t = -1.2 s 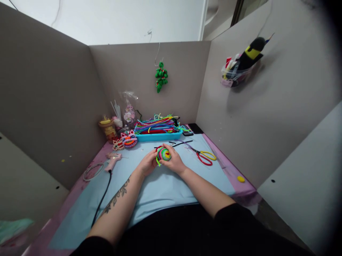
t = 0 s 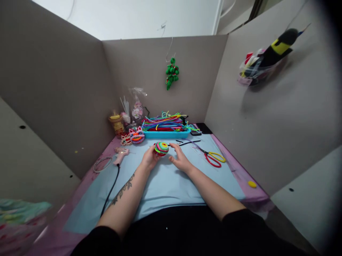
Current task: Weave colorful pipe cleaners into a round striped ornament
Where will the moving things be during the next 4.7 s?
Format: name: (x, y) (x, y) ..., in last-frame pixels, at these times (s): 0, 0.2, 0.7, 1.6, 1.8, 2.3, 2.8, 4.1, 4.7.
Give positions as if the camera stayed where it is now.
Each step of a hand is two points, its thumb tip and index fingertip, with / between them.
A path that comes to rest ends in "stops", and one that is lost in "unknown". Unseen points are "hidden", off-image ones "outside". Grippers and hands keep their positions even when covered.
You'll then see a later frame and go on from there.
striped pipe cleaner ornament: (161, 149) (160, 149) (159, 147) (167, 153) (169, 152) (164, 145) stops
left hand: (157, 145)/(160, 144) (156, 146)/(159, 144) (154, 144)/(156, 143) (161, 148)/(166, 148) (163, 149)/(166, 149) (163, 147)/(161, 147) stops
right hand: (169, 158)/(169, 144) (168, 158)/(168, 145) (167, 154)/(167, 146) (165, 161)/(166, 145) (167, 159)/(167, 145) (169, 152)/(168, 152) stops

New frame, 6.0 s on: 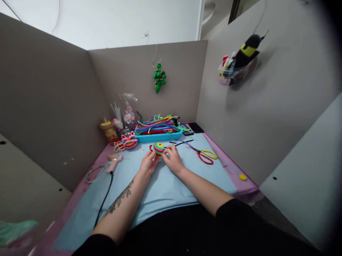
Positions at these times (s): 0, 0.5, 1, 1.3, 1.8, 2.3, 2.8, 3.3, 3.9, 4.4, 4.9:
right hand: (163, 154)/(163, 155) (164, 153)/(164, 153) (166, 152)/(165, 151) (163, 154)/(159, 151) (160, 154)/(158, 150) (161, 155)/(162, 155) (162, 152)/(160, 153) (163, 153)/(161, 152) (160, 156)/(164, 157) (165, 152)/(166, 155) (164, 152)/(165, 154)

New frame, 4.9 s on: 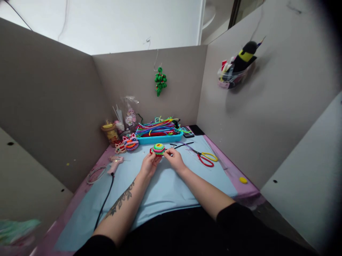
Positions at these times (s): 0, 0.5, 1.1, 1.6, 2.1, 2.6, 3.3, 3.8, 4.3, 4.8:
striped pipe cleaner ornament: (158, 150) (155, 148) (158, 147) (158, 147) (161, 148) (161, 148) (157, 155) (155, 155) (162, 160) (163, 163)
left hand: (156, 152)/(157, 149) (155, 150)/(154, 149) (159, 153)/(159, 149) (160, 153)/(160, 149) (160, 154)/(161, 151) (157, 152)/(160, 149) (152, 150)/(154, 147) (152, 160)/(153, 148) (159, 159)/(161, 156) (158, 160)/(162, 156)
right hand: (165, 153)/(165, 155) (164, 154)/(161, 153) (165, 152)/(166, 153) (164, 152)/(163, 151) (165, 153)/(165, 152) (165, 151)/(165, 152) (164, 159)/(160, 160) (162, 158)/(164, 150) (167, 158)/(165, 156) (166, 159)/(163, 157)

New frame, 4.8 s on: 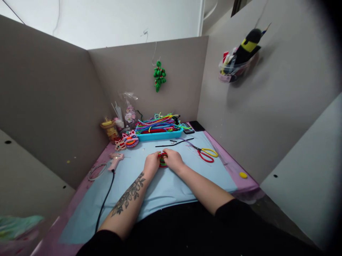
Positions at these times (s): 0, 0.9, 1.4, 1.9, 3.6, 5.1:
left hand: (158, 156)/(161, 152) (161, 157)/(161, 152) (159, 157)/(160, 155) (154, 156)/(156, 152) (159, 153)/(155, 147) (157, 162)/(157, 161)
right hand: (166, 156)/(163, 153) (167, 153)/(164, 148) (164, 157)/(162, 148) (164, 159)/(161, 149) (164, 149)/(163, 145) (166, 160)/(162, 160)

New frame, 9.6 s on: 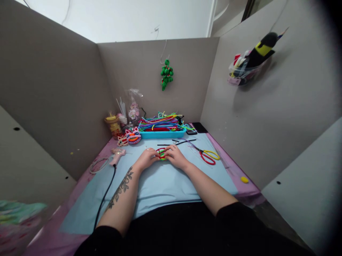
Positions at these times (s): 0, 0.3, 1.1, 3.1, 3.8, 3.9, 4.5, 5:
striped pipe cleaner ornament: (162, 154) (161, 154) (161, 155) (159, 151) (157, 148) (157, 148) stops
left hand: (161, 159)/(161, 158) (161, 159)/(160, 159) (161, 160)/(162, 159) (158, 155)/(158, 153) (151, 145)/(153, 143) (152, 145)/(152, 142) (155, 150)/(155, 143) (154, 148)/(154, 144)
right hand: (165, 156)/(163, 157) (164, 157)/(163, 158) (165, 157)/(163, 158) (232, 187)/(195, 176) (163, 151)/(163, 142) (163, 153)/(162, 143) (158, 157)/(159, 142) (158, 158)/(158, 145)

